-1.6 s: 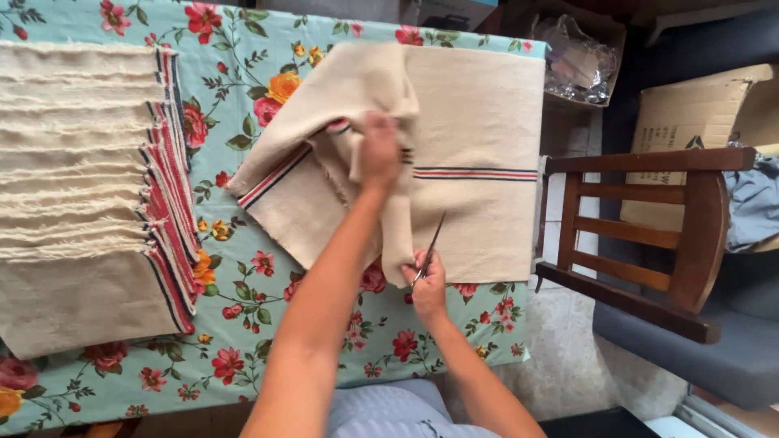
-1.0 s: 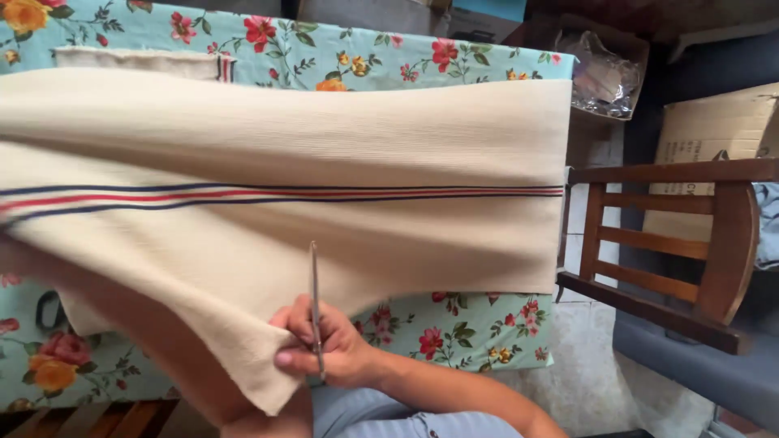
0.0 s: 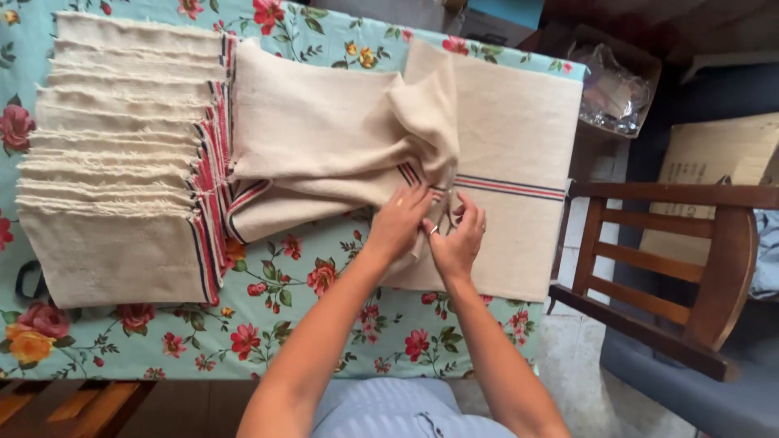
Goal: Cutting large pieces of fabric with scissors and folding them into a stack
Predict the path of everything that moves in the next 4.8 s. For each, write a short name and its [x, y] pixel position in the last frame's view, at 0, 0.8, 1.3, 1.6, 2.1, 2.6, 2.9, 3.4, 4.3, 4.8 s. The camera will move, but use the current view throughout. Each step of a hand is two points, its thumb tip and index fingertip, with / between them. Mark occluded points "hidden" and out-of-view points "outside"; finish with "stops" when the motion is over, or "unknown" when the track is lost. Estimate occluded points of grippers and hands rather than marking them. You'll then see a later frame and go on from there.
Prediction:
small metal scissors: [447, 217] [425, 223] [440, 224] stops
cut cream striped cloth piece: [335, 195] [306, 264] [358, 317] [367, 271] [366, 260] [368, 254] [386, 285] [340, 281] stops
left hand: [426, 214]/[434, 194] [328, 281]/[333, 274] [320, 305]/[318, 275] [323, 254]/[311, 239] [329, 268]/[330, 259] [304, 288]/[281, 255] [293, 303]/[272, 263] [313, 280]/[305, 266] [297, 235]/[280, 216] [296, 229]/[290, 228]
right hand: [420, 220]/[459, 199] [427, 239]/[416, 217] [498, 292]/[419, 266] [428, 271]/[424, 252] [425, 254]/[420, 244] [448, 278]/[461, 256] [460, 303]/[464, 274] [327, 323]/[326, 286] [368, 230]/[368, 222] [365, 228]/[368, 225]

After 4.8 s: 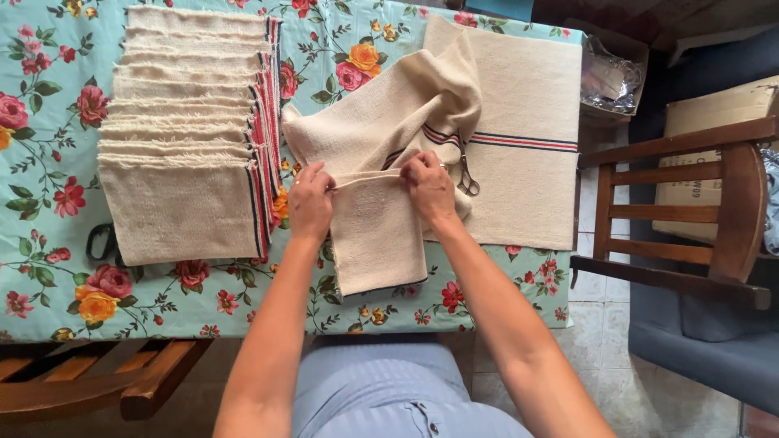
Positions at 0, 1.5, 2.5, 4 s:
cut cream striped cloth piece: [377, 231] [403, 227] [393, 231] [414, 235]
left hand: [334, 189]/[330, 187] [346, 254]/[346, 261] [340, 262]/[333, 269] [377, 272]/[360, 249]
right hand: [399, 178]/[402, 175] [430, 291]/[417, 292] [426, 186]/[435, 183] [459, 227]/[449, 207]

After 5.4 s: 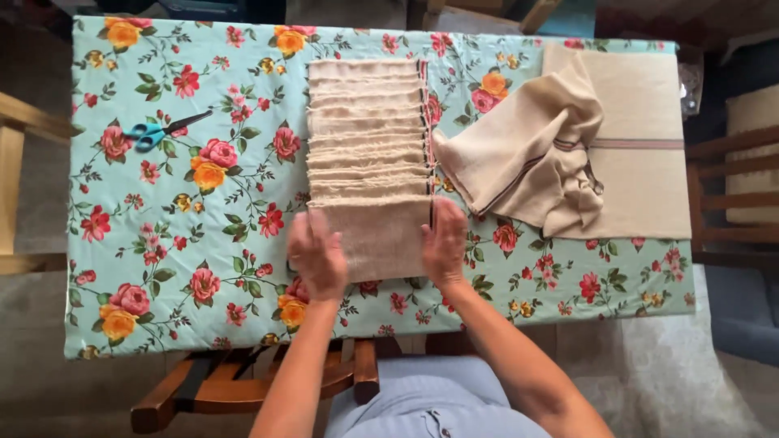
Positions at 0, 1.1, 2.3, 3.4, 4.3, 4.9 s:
small metal scissors: [592, 178] [592, 178] [592, 178] [608, 198] [637, 214] [645, 215]
long cream striped fabric: [578, 144] [578, 144] [575, 154] [568, 166] [580, 181] [556, 169]
left hand: [344, 233]/[323, 212] [459, 269]/[445, 241] [523, 192]/[501, 190] [520, 238]/[511, 227] [486, 161]/[480, 152] [553, 274]/[549, 232]
right hand: [416, 226]/[424, 201] [463, 267]/[475, 237] [621, 226]/[610, 217] [616, 217]/[620, 207] [642, 233]/[640, 222] [599, 249]/[612, 222]

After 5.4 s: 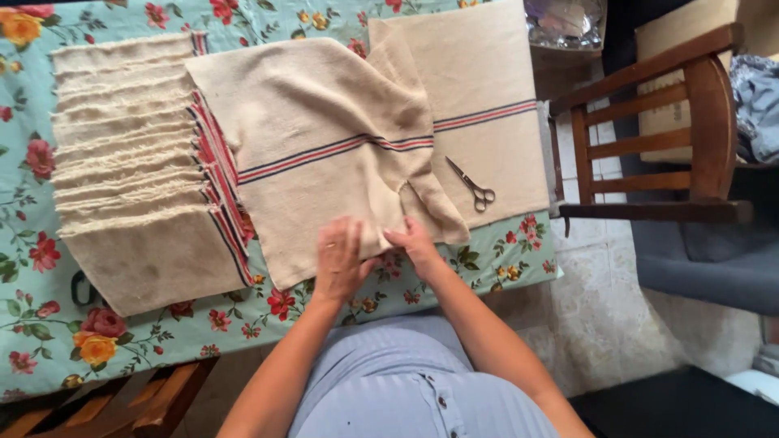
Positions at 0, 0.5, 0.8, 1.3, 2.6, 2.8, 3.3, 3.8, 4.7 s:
small metal scissors: [472, 187] [472, 187] [472, 187] [467, 180] [474, 158] [474, 158] [474, 158] [470, 169] [481, 210]
long cream striped fabric: [377, 144] [384, 159] [382, 166] [383, 157] [385, 144] [388, 139] [379, 141] stops
left hand: [375, 258]/[361, 225] [318, 279]/[315, 285] [412, 229]/[397, 225] [395, 193]/[393, 188] [371, 97]/[364, 76] [364, 107]/[356, 81] [426, 195]/[412, 169] [411, 231]/[416, 213] [404, 208]/[411, 198]
right hand: [384, 229]/[387, 220] [405, 269]/[399, 261] [466, 217]/[460, 211] [478, 202]/[483, 189] [444, 99]/[455, 81] [447, 95]/[443, 77] [445, 190]/[440, 174] [483, 202]/[485, 187] [499, 240]/[503, 223]

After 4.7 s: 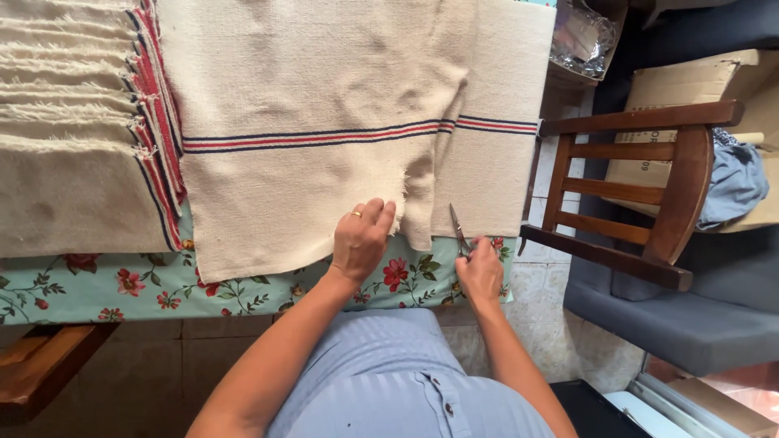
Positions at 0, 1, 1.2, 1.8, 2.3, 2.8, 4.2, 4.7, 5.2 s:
small metal scissors: [460, 235] [425, 184] [423, 164] [427, 140] [423, 139] [418, 147] [413, 177] [405, 153] [401, 149]
long cream striped fabric: [363, 131] [368, 119] [370, 113] [372, 110] [371, 110] [368, 111] [355, 125] stops
left hand: [380, 213]/[390, 204] [389, 191]/[396, 178] [391, 186]/[402, 176] [399, 182]/[407, 174] [398, 180]/[409, 174] [395, 181]/[408, 175] [394, 190]/[395, 169] [403, 190]/[401, 172] [405, 188]/[402, 173]
right hand: [464, 260]/[473, 244] [424, 224]/[404, 237] [418, 210]/[402, 223] [412, 192]/[400, 203] [411, 192]/[401, 205] [402, 199]/[401, 208] [416, 219]/[410, 234] [405, 192]/[404, 209] [401, 189]/[403, 204]

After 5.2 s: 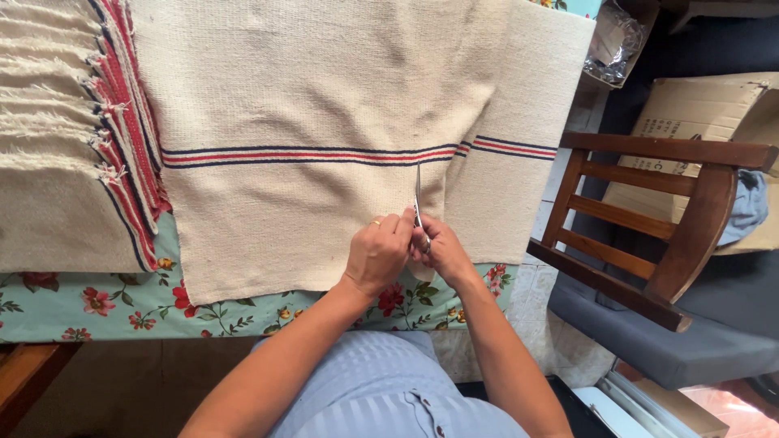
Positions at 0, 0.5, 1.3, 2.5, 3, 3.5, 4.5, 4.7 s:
small metal scissors: [417, 212] [418, 213] [418, 204] [425, 207] [424, 208] [425, 204] [423, 194] [423, 191]
left hand: [413, 226]/[411, 209] [412, 229]/[409, 210] [409, 230]/[408, 218] [414, 195]/[413, 186] [429, 213]/[415, 187] [433, 222]/[415, 191] [423, 209]/[416, 194] [417, 207]/[416, 194]
right hand: [408, 226]/[407, 238] [405, 230]/[409, 241] [412, 219]/[411, 231] [424, 226]/[417, 235] [413, 226]/[413, 234] [416, 224]/[415, 231] [418, 214]/[414, 220] [417, 207]/[413, 214]

